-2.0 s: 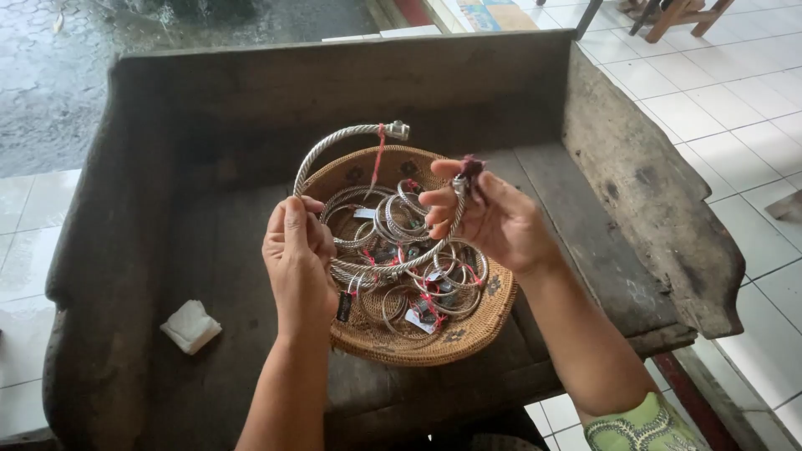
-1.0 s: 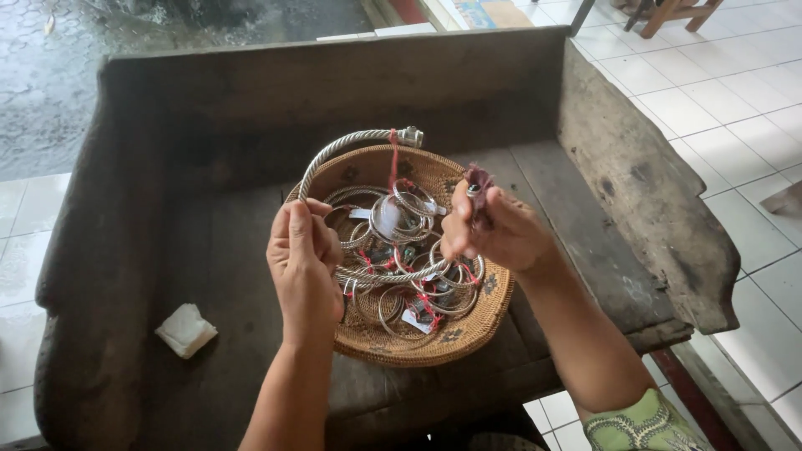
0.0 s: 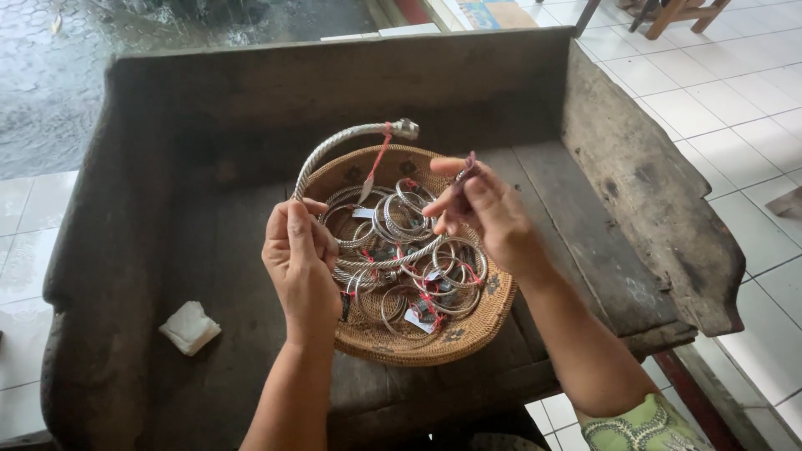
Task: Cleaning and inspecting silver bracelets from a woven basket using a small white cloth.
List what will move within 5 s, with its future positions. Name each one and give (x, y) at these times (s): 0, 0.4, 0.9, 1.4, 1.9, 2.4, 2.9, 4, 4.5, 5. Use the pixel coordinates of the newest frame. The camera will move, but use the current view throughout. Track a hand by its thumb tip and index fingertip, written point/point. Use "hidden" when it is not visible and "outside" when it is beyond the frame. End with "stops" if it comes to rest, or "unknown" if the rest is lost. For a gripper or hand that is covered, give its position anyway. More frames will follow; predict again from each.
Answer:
large twisted silver open bangle with red string tag: (373, 197) (444, 214) (412, 210) (402, 191) (384, 204) (389, 196) (391, 192) (434, 186) (477, 212) (428, 177)
small maroon polishing cloth: (465, 183) (497, 172) (483, 171) (499, 179) (421, 290) (415, 291) (427, 304) (513, 155) (504, 162) (510, 158)
left hand: (293, 209)/(323, 211) (421, 268)/(427, 267) (381, 244)/(396, 253) (321, 175)/(356, 173) (296, 127)/(367, 128) (333, 148)/(380, 101) (344, 154)/(367, 85) (380, 212)/(405, 245) (486, 296)/(484, 293) (392, 210)/(394, 189)
right hand: (476, 182)/(435, 171) (481, 168)/(469, 177) (468, 174)/(456, 197) (513, 168)/(496, 195) (411, 297)/(391, 295) (401, 300)/(377, 295) (420, 276)/(422, 307) (495, 159)/(480, 154) (486, 161)/(479, 178) (511, 143)/(487, 163)

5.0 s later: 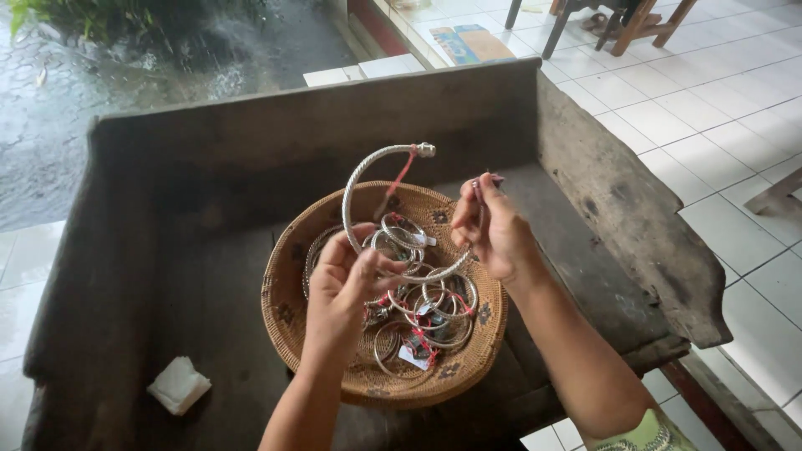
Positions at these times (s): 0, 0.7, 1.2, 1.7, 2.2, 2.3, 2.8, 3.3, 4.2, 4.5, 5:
large twisted silver open bangle with red string tag: (409, 215) (424, 214) (407, 211) (397, 224) (404, 237) (404, 239) (418, 248) (442, 254) (412, 253) (422, 255) (415, 258)
small maroon polishing cloth: (486, 190) (491, 184) (494, 197) (487, 221) (471, 209) (484, 202) (456, 214) (453, 213) (448, 210) (459, 221) (457, 211)
left hand: (374, 252)/(375, 230) (396, 272)/(400, 238) (348, 249)/(353, 219) (334, 247)/(351, 227) (349, 250)/(376, 264) (352, 251)/(378, 266) (376, 264)/(400, 283) (424, 291)/(414, 317) (372, 261)/(383, 289) (387, 274)/(392, 301) (367, 268)/(376, 295)
right hand: (486, 176)/(465, 196) (488, 182)/(467, 196) (500, 184)/(478, 212) (469, 202)/(488, 235) (485, 177)/(453, 216) (495, 178)/(470, 199) (479, 198)/(446, 195) (480, 189)/(466, 221) (458, 211)/(435, 188) (473, 203)/(452, 218) (468, 217)/(452, 186)

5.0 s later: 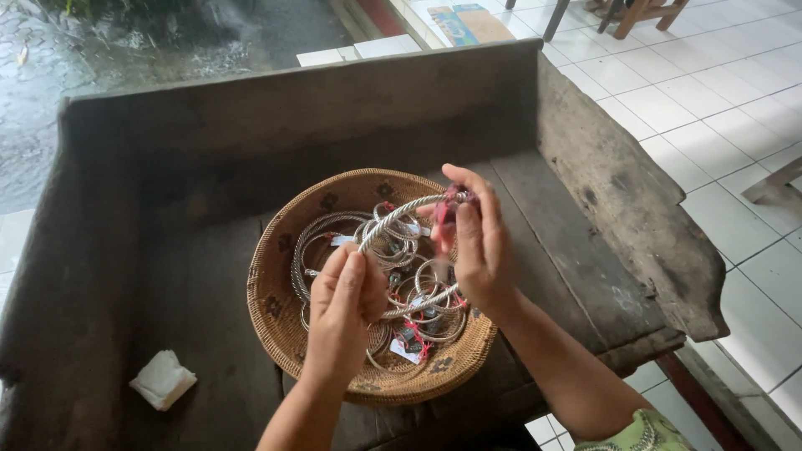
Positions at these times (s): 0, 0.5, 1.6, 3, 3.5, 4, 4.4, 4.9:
large twisted silver open bangle with red string tag: (409, 251) (433, 245) (417, 252) (425, 261) (446, 232) (442, 237) (423, 271) (424, 259)
small maroon polishing cloth: (454, 200) (480, 220) hidden hidden hidden hidden hidden hidden
left hand: (358, 261)/(368, 289) (397, 289)/(402, 313) (404, 274)/(414, 294) (421, 281)/(418, 306) (419, 278)/(418, 304) (422, 282)/(421, 306) (423, 285)/(418, 311) (418, 278)/(416, 304)
right hand: (464, 208)/(448, 174) (478, 189)/(461, 218) (438, 225)/(430, 239) (452, 248)/(439, 221) (489, 173)/(462, 202) (478, 184)/(450, 208) (432, 255)/(425, 264) (442, 238)/(430, 251)

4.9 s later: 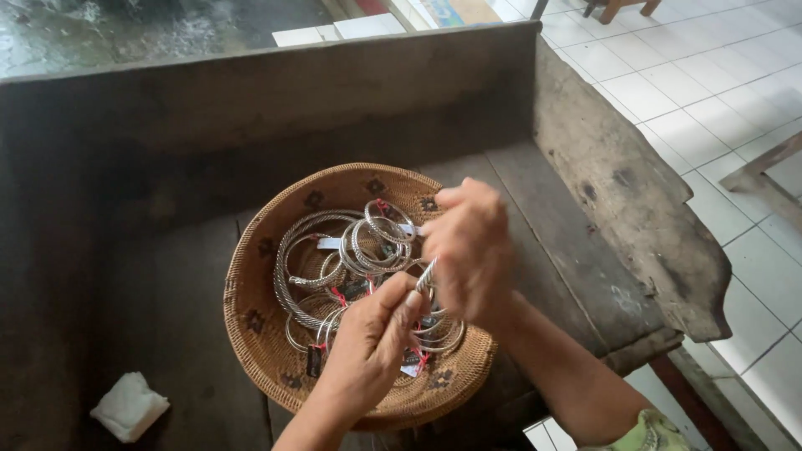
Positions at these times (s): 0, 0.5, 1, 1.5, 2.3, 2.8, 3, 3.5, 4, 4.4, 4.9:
large twisted silver open bangle with red string tag: (426, 276) (440, 242) (446, 248) (458, 243) (453, 244) (455, 248) (452, 244) (450, 257) (447, 252) stops
left hand: (419, 296)/(417, 324) (412, 292)/(416, 321) (418, 292)/(416, 323) (419, 294)/(421, 318) (425, 296)/(420, 322) (433, 303)/(415, 332) (425, 298)/(420, 327) (429, 303)/(417, 332) (419, 300)/(437, 280) (412, 290)/(425, 311) (410, 294)/(409, 322)
right hand: (449, 255)/(432, 266) (488, 186)/(458, 204) (489, 183)/(467, 212) (525, 156)/(485, 198) (500, 172)/(466, 206) (482, 163)/(467, 215) (494, 165)/(457, 211) (473, 187)/(454, 222) (419, 276)/(413, 279) (506, 168)/(482, 216) (488, 176)/(467, 209)

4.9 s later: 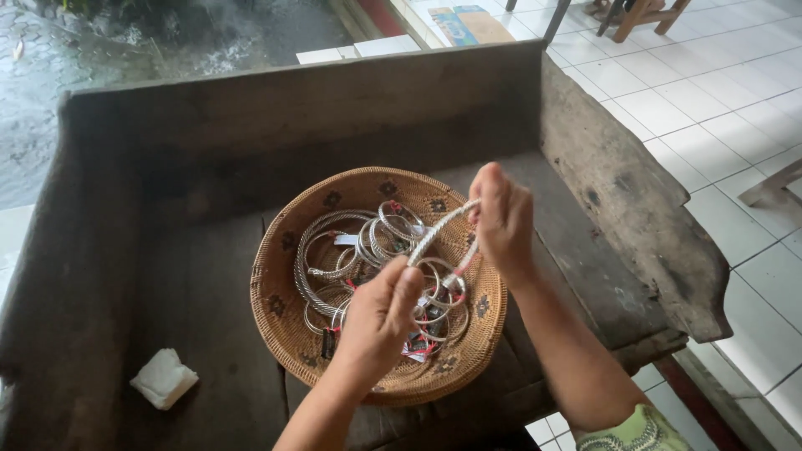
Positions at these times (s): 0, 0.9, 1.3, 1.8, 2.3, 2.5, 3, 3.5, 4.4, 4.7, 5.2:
large twisted silver open bangle with red string tag: (447, 242) (450, 240) (451, 240) (450, 247) (448, 240) (427, 257) (451, 241) (456, 244) (458, 239) (457, 242) (457, 247)
left hand: (418, 278)/(417, 307) (427, 283)/(429, 305) (430, 282)/(415, 312) (432, 284)/(421, 314) (423, 277)/(420, 301) (426, 280)/(418, 305) (434, 281)/(425, 308) (439, 286)/(427, 309) (433, 285)/(456, 297) (437, 289)/(459, 306) (440, 289)/(452, 309)
right hand: (490, 175)/(472, 206) (413, 254)/(413, 258) (485, 172)/(465, 208) (480, 187)/(474, 223) (498, 164)/(475, 207) (436, 228)/(425, 239) (474, 178)/(453, 212) (469, 177)/(456, 224) (478, 166)/(486, 219) (486, 173)/(469, 218) (477, 182)/(463, 224)

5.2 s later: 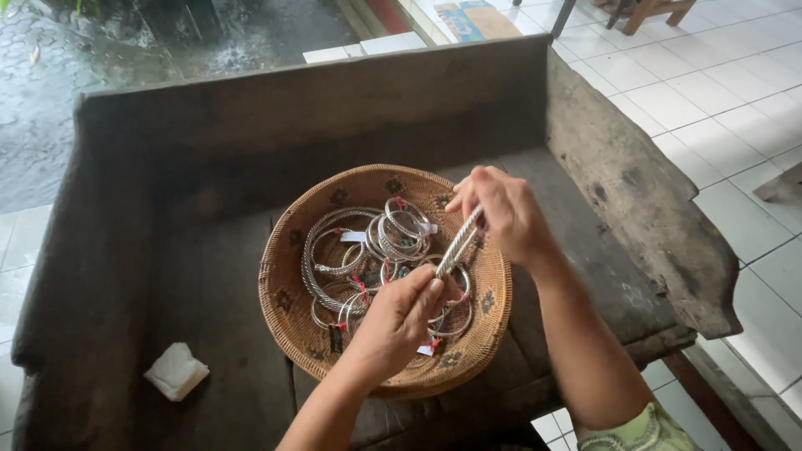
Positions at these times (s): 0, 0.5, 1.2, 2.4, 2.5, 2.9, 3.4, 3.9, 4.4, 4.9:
large twisted silver open bangle with red string tag: (460, 241) (447, 256) (457, 236) (449, 229) (458, 231) (454, 246) (450, 240) (458, 245) (483, 251) (533, 308)
left hand: (443, 283)/(455, 303) (438, 280)/(443, 305) (434, 280)/(435, 265) (423, 273)/(423, 290) (422, 275)/(422, 292) (425, 269)/(428, 260) (434, 278)/(423, 298) (435, 281)/(418, 309) (413, 268)/(436, 277) (468, 321)/(476, 325)
right hand: (479, 176)/(466, 218) (449, 206)/(443, 212) (511, 182)/(499, 218) (484, 170)/(462, 206) (503, 162)/(478, 205) (508, 201)/(490, 230) (523, 182)/(483, 213) (497, 191)/(476, 224) (571, 165)/(526, 211) (610, 188)/(551, 244)

